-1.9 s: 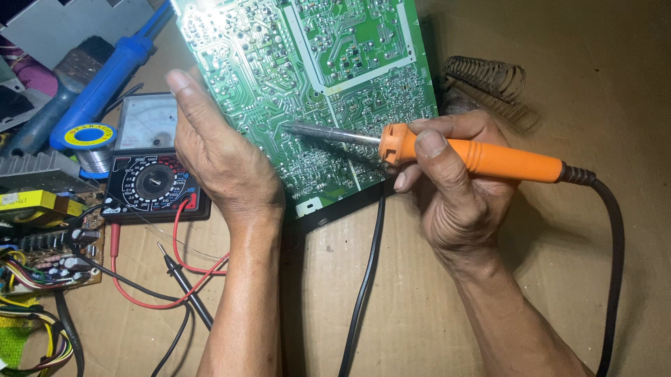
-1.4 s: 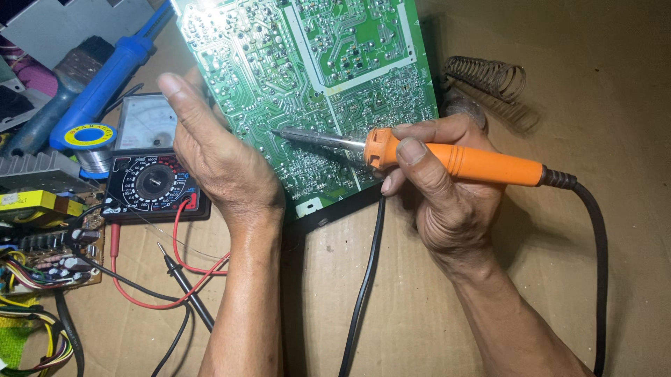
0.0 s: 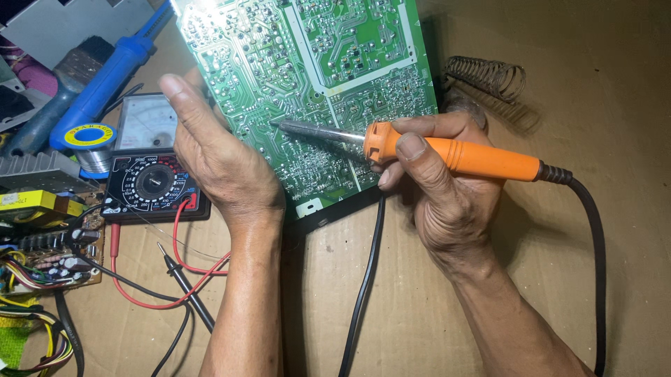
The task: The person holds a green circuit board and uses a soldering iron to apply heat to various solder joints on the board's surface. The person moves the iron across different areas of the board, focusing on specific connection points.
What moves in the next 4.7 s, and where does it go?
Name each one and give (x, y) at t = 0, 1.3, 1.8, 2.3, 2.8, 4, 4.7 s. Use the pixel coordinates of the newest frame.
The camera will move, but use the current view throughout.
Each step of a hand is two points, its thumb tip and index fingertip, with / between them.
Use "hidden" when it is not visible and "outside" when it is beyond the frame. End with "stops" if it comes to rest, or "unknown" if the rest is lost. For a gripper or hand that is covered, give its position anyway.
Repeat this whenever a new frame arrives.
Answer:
orange-handled soldering iron: (406, 147) (407, 144) (406, 144) (407, 144) (409, 143) (402, 141) (438, 127)
left hand: (165, 91)/(206, 61) (165, 89)/(212, 56) (166, 89)/(211, 54) (166, 88)/(212, 55) (166, 89)/(221, 55) (167, 89)/(229, 55) (167, 86)/(195, 64)
right hand: (405, 138)/(404, 129) (410, 138)/(407, 126) (410, 138)/(408, 127) (409, 139)/(408, 128) (415, 136)/(407, 123) (410, 139)/(401, 123) (446, 127)/(448, 105)

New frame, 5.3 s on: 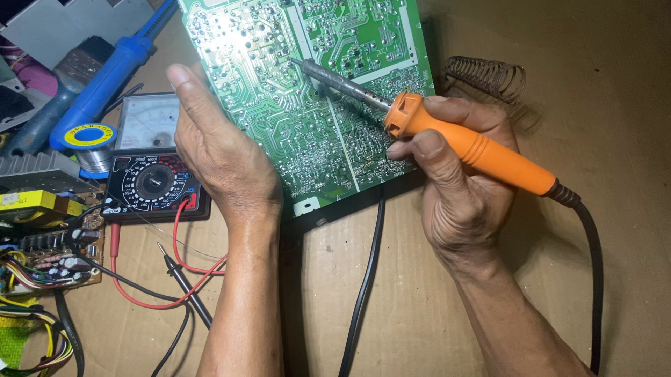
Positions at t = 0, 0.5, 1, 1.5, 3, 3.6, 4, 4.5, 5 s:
orange-handled soldering iron: (424, 127) (425, 126) (415, 123) (414, 121) (407, 114) (414, 115) (413, 114) (403, 117) (391, 112)
left hand: (173, 82)/(196, 62) (169, 81)/(201, 56) (168, 83)/(202, 56) (166, 85)/(198, 61) (171, 86)/(198, 62) (170, 82)/(208, 54) (169, 81)/(202, 56) stops
right hand: (427, 134)/(436, 110) (431, 122)/(433, 106) (427, 123)/(425, 102) (424, 119)/(423, 100) (421, 114)/(417, 92) (430, 111)/(421, 95) (428, 110)/(419, 94) (420, 127)/(412, 95) (410, 137)/(399, 92)

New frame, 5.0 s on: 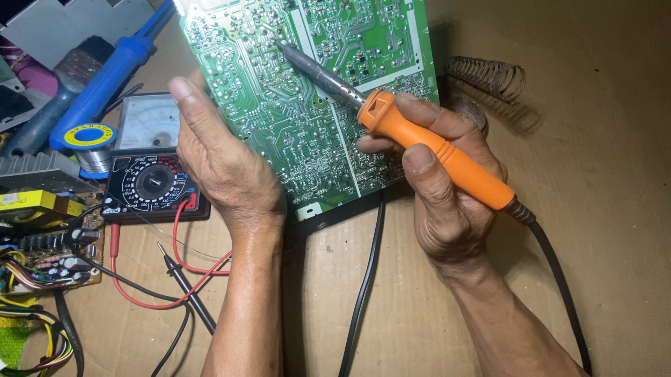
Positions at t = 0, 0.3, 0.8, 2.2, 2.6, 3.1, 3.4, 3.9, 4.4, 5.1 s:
green circuit board: (315, 98) (313, 98) (316, 105) (320, 113) stops
orange-handled soldering iron: (396, 126) (396, 123) (422, 119) (402, 126) (403, 126) (410, 124) (413, 125) (405, 126) (420, 119) (385, 129)
left hand: (172, 96)/(203, 65) (172, 98)/(199, 69) (181, 99)/(236, 83) (187, 114)/(224, 70) (188, 113)/(222, 67) (187, 114)/(221, 68) (188, 115)/(222, 73) (187, 112)/(225, 76) (185, 114)/(221, 72) (189, 114)/(221, 70)
right hand: (416, 152)/(405, 105) (416, 151)/(407, 100) (439, 143)/(432, 93) (411, 149)/(412, 104) (412, 150)/(415, 105) (424, 146)/(421, 101) (429, 144)/(422, 101) (420, 146)/(414, 104) (437, 139)/(431, 96) (392, 157)/(396, 108)

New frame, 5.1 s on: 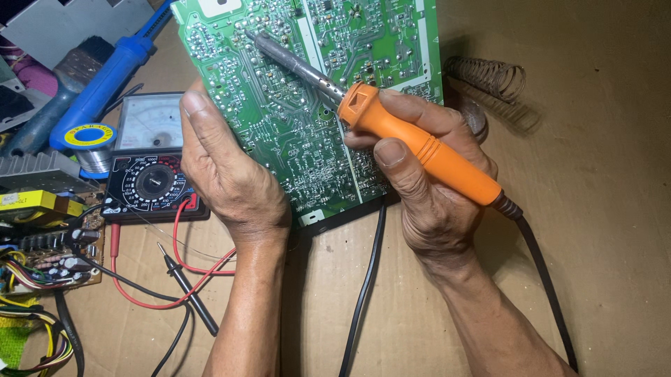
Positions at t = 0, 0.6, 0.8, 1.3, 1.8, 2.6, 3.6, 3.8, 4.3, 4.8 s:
orange-handled soldering iron: (380, 119) (387, 116) (383, 117) (374, 117) (378, 113) (365, 117) (390, 110) (389, 110) (388, 109) (394, 108)
right hand: (386, 146)/(390, 99) (397, 148)/(401, 96) (391, 150)/(394, 98) (379, 148)/(386, 98) (387, 148)/(390, 93) (367, 148)/(375, 98) (402, 136)/(402, 88) (397, 136)/(398, 87) (397, 135)/(398, 90) (407, 137)/(405, 88)

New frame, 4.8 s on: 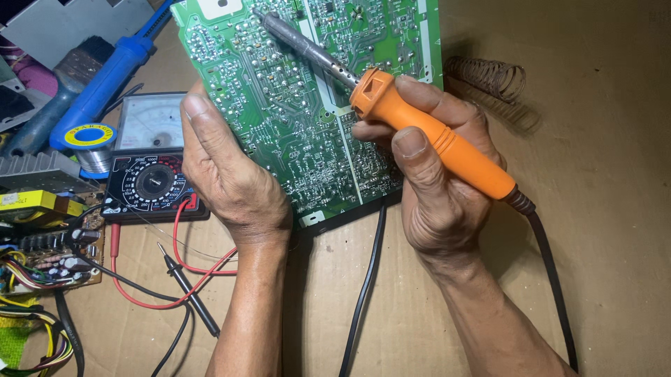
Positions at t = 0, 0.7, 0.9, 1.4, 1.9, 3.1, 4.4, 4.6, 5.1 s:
green circuit board: (318, 109) (318, 109) (318, 109) (318, 109) (317, 108) (316, 102) (311, 92) stops
orange-handled soldering iron: (393, 108) (403, 106) (402, 106) (400, 106) (398, 105) (447, 115) (458, 165) stops
left hand: (187, 108)/(222, 69) (189, 109)/(216, 70) (189, 109)/(221, 70) (191, 111)/(214, 73) (188, 105)/(221, 67) (193, 95)/(236, 112) (178, 80)/(232, 69) (176, 76)/(235, 83) (178, 80)/(233, 84)
right hand: (407, 137)/(405, 88) (417, 133)/(415, 82) (416, 133)/(414, 85) (415, 130)/(411, 83) (413, 129)/(408, 84) (456, 123)/(467, 100) (475, 131)/(478, 167) stops

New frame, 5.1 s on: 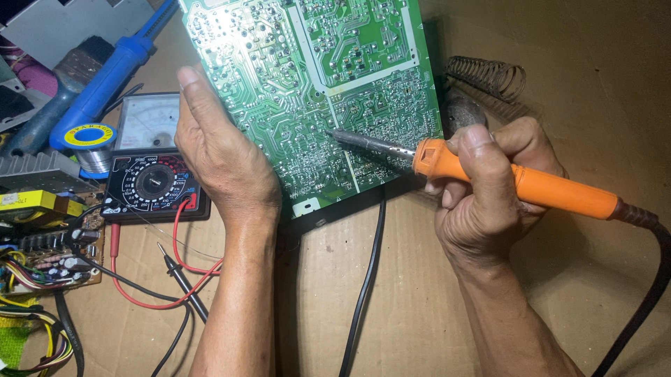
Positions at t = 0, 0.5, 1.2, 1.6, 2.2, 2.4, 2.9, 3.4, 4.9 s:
orange-handled soldering iron: (460, 165) (466, 166) (480, 160) (473, 160) (472, 160) (478, 160) (487, 134) (495, 125) (476, 162)
left hand: (180, 79)/(235, 83) (180, 79)/(231, 98) (180, 80)/(231, 94) (182, 78)/(233, 94) (179, 80)/(234, 67) (178, 80)/(231, 69) (181, 78)/(233, 68) (181, 77)/(230, 99) (179, 79)/(232, 79)
right hand: (478, 135)/(484, 172) (481, 133)/(479, 168) (503, 128)/(496, 156) (493, 128)/(487, 159) (487, 127)/(483, 158) (506, 128)/(502, 156) (525, 118)/(502, 122) (526, 109)/(509, 113) (493, 141)/(487, 156)

